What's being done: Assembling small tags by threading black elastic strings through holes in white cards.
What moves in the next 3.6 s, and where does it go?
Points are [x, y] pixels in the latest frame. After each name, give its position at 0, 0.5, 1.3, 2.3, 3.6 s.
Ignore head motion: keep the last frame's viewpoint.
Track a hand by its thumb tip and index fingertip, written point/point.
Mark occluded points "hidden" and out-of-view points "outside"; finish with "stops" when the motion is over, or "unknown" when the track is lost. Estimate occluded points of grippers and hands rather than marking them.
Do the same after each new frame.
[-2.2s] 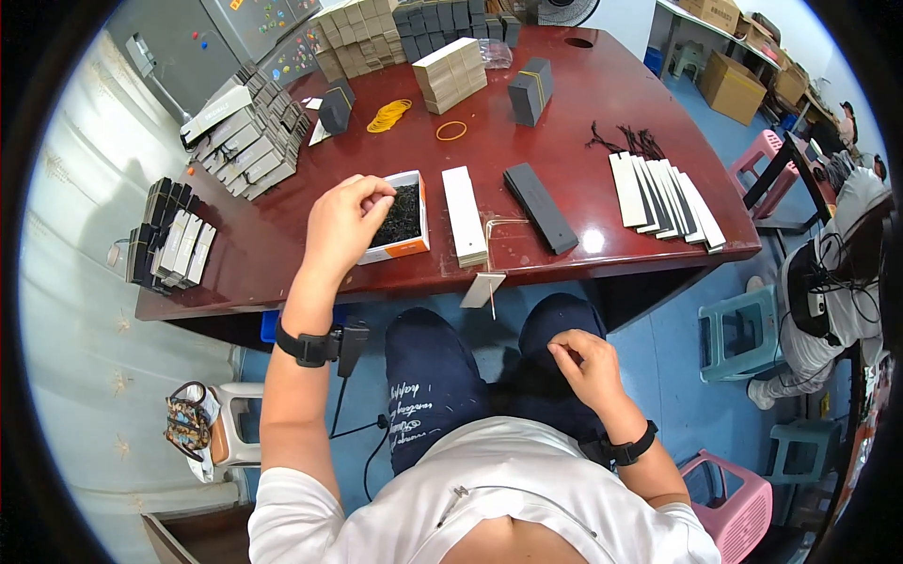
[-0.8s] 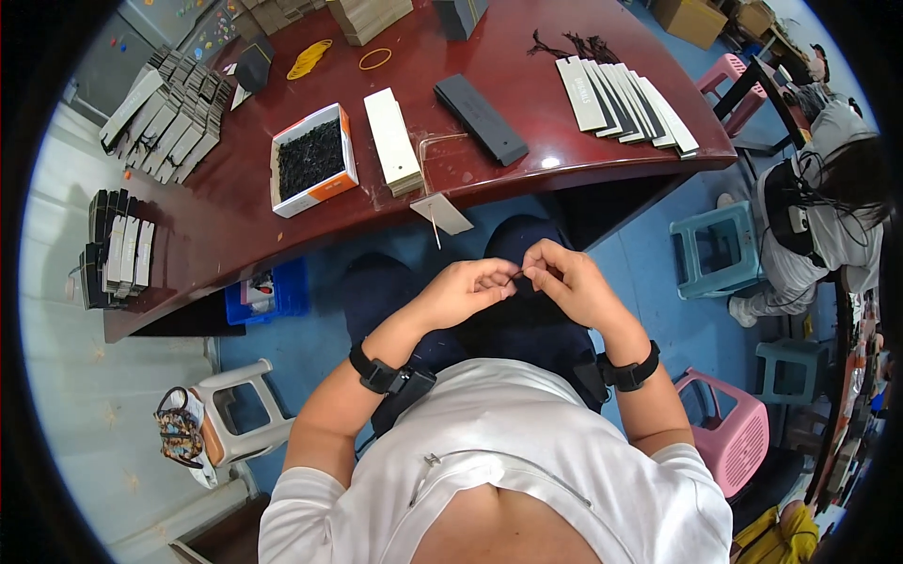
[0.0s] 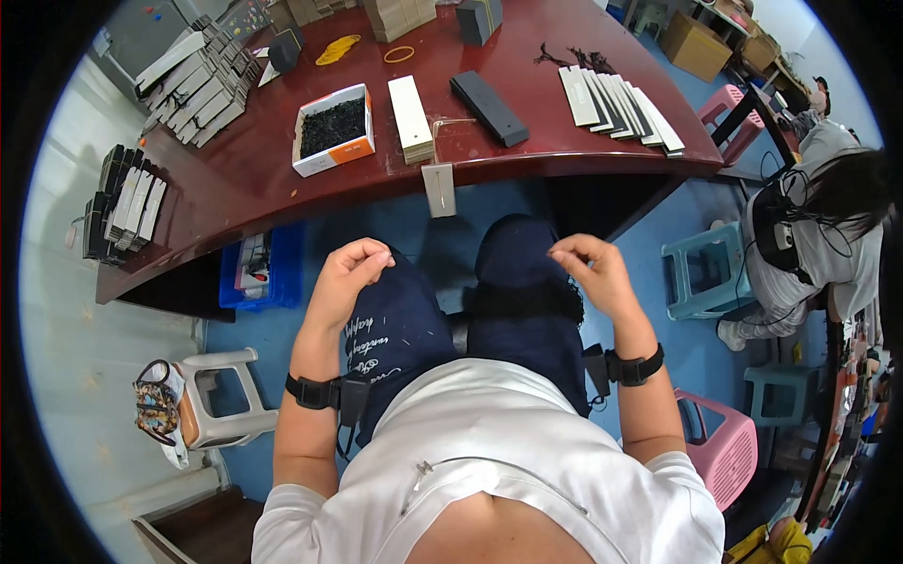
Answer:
black elastic string: [470, 257] [469, 258] [468, 259] [464, 259] [480, 285]
left hand: [383, 253]/[386, 262] [346, 245]/[343, 259] [445, 258]/[456, 254] [457, 260]/[467, 260] [472, 289]/[472, 284]
right hand: [557, 256]/[557, 256] [595, 236]/[592, 261] [485, 255]/[478, 252] [472, 261]/[469, 264] [487, 278]/[458, 241]

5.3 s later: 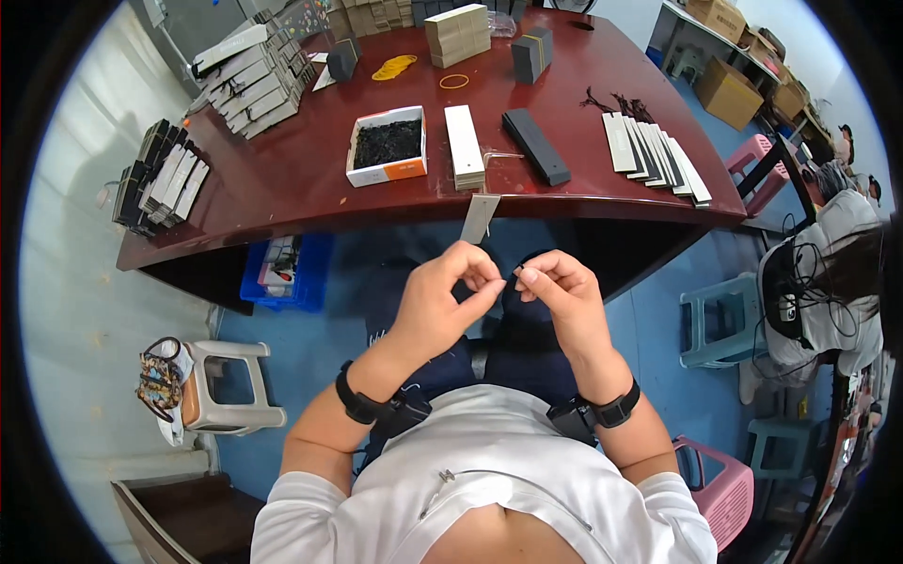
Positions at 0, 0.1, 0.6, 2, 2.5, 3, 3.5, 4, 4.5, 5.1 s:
black elastic string: [512, 276] [513, 286] [517, 288] [510, 286] [512, 287] [504, 288] [506, 296] [503, 295] [497, 285] [492, 281]
left hand: [489, 276]/[480, 269] [506, 292]/[495, 287] [511, 297]/[504, 297] [505, 296]/[495, 294] [506, 292]/[510, 290] [496, 283]/[503, 284] [511, 307]/[516, 303] [505, 307]/[506, 301] [501, 295]/[492, 291] [502, 297]/[477, 293]
right hand: [526, 275]/[521, 275] [524, 283]/[520, 283] [531, 280]/[525, 280] [517, 291]/[516, 292] [518, 296]/[515, 294] [510, 310]/[505, 305] [510, 295]/[515, 288] [522, 306]/[515, 295] [520, 308]/[519, 299] [512, 306]/[516, 300]

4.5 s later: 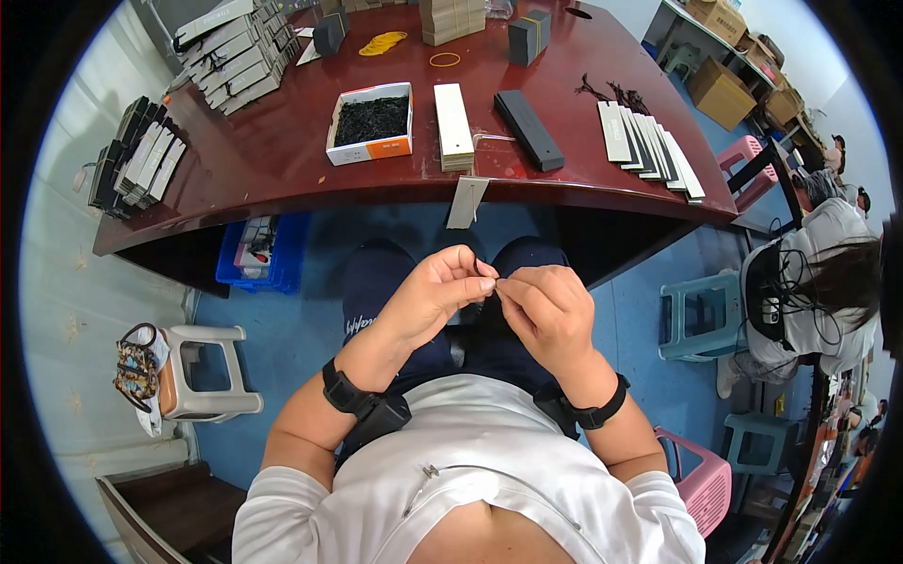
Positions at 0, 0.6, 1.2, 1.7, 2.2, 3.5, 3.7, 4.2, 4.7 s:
white card tag: [466, 203] [466, 203] [466, 203] [466, 203] [466, 203] [466, 203] [466, 203] [488, 277] [473, 266]
black elastic string: [483, 271] [478, 267] [485, 267] [491, 282] [465, 261] [467, 223] [457, 193] [473, 269] [471, 236]
left hand: [487, 282]/[477, 277] [488, 284]/[462, 279] [491, 288]/[477, 285] [488, 298]/[483, 292] [471, 275]/[472, 272] [457, 217]/[462, 217] [454, 196]/[452, 183] [473, 266]/[469, 265] [458, 206]/[467, 226]
right hand: [507, 296]/[507, 286] [498, 293]/[502, 287] [504, 283]/[497, 289] [501, 300]/[502, 295] [512, 301]/[515, 299] [503, 310]/[509, 308] [506, 330]/[509, 326] [507, 338]/[510, 336] [511, 315]/[514, 315]

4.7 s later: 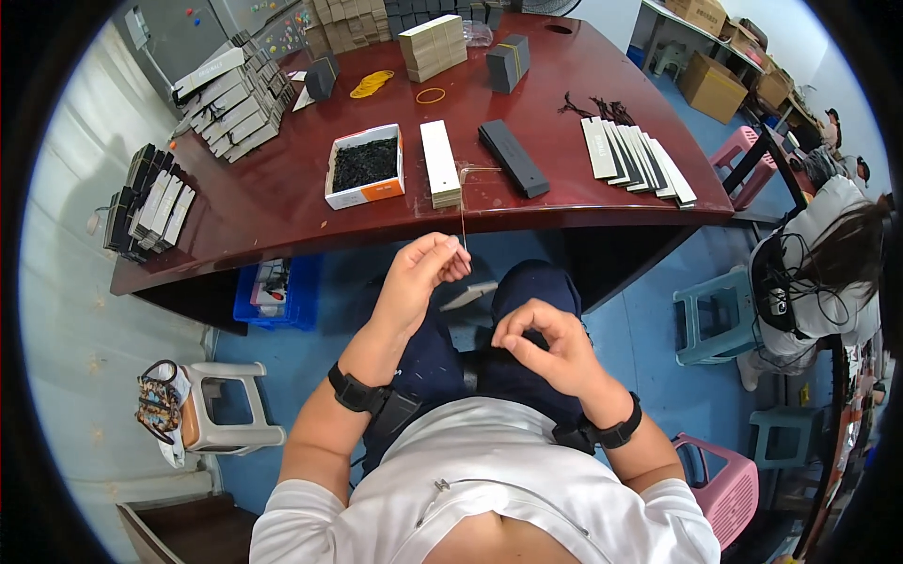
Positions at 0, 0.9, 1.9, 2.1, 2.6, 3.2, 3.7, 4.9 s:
white card tag: [468, 296] [503, 344] [537, 334] [572, 279] [596, 140] [597, 134] [597, 148] [597, 148]
black elastic string: [464, 268] [499, 310] [504, 309] [534, 242] [571, 108] stops
black card tag: hidden hidden hidden hidden hidden hidden [508, 151] [470, 264]
white card tag: hidden hidden hidden hidden hidden hidden [435, 155] [384, 203]
left hand: [451, 240]/[462, 258] [494, 313]/[512, 312] [437, 269]/[453, 262] [438, 289]/[455, 281] [422, 299]/[437, 293] [417, 294]/[431, 290] [433, 235]/[442, 224] [352, 197]/[358, 181]
right hand: [509, 339]/[512, 339] [522, 322]/[501, 283] [550, 340]/[549, 342] [580, 285]/[582, 293] [596, 150]/[600, 126] [601, 148]/[606, 134] [523, 180]/[553, 177] [481, 265]/[487, 261]

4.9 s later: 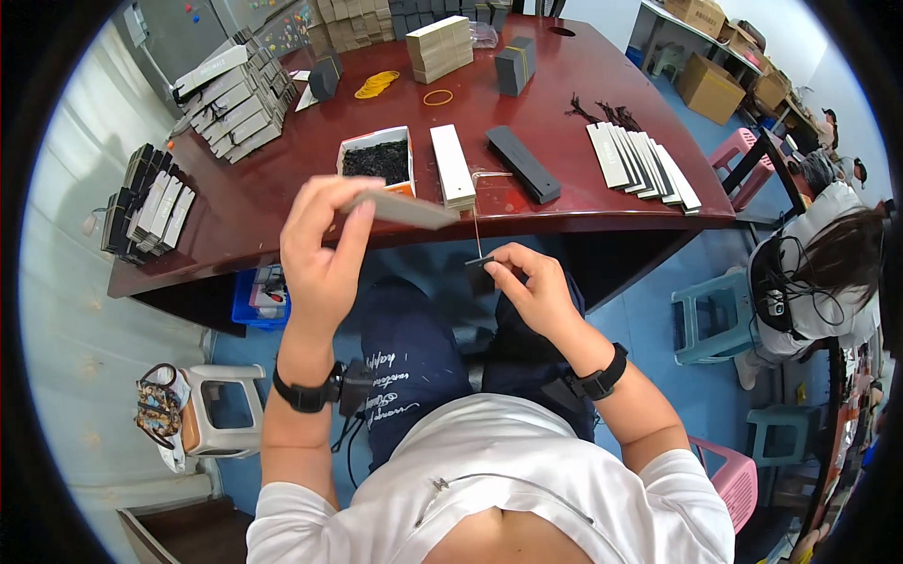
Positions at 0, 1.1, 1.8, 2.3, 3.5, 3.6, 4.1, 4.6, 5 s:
black card tag: [480, 269] [475, 263] [474, 265] [473, 239] hidden hidden hidden hidden hidden
white card tag: [401, 210] [473, 294] [471, 296] [478, 281] [471, 242] stops
left hand: [366, 204]/[373, 187] [463, 293]/[472, 279] [461, 292]/[471, 280] [471, 277]/[480, 262] [462, 229]/[475, 211] [458, 230]/[471, 212] [466, 317]/[473, 312] [484, 328]/[489, 319] [503, 327]/[502, 324]
right hand: [491, 271]/[496, 266] [490, 267]/[497, 265] [489, 268]/[495, 264] [485, 246]/[493, 243] [542, 327]/[543, 322] [531, 336]/[531, 332] [520, 336]/[523, 332] [521, 327]/[518, 325] [517, 325]/[516, 323]

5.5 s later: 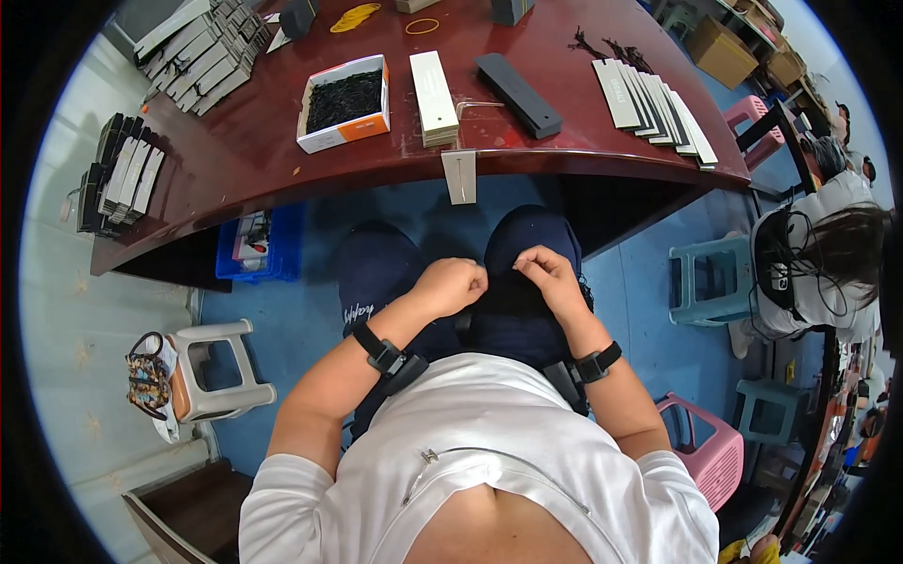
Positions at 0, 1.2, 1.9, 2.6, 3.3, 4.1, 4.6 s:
black elastic string: [501, 274] hidden hidden [470, 262] [484, 183] [483, 117] [500, 25]
left hand: [475, 290]/[480, 280] [364, 238]/[361, 246] [393, 246]/[394, 256] [387, 253]/[397, 215] [350, 179]/[358, 171] [354, 106]/[367, 101] [459, 2]/[471, 4]
right hand: [517, 267]/[514, 267] [583, 243]/[583, 260] [521, 266]/[502, 240] [546, 266]/[532, 260] [598, 186]/[604, 193] [609, 88]/[620, 112] outside

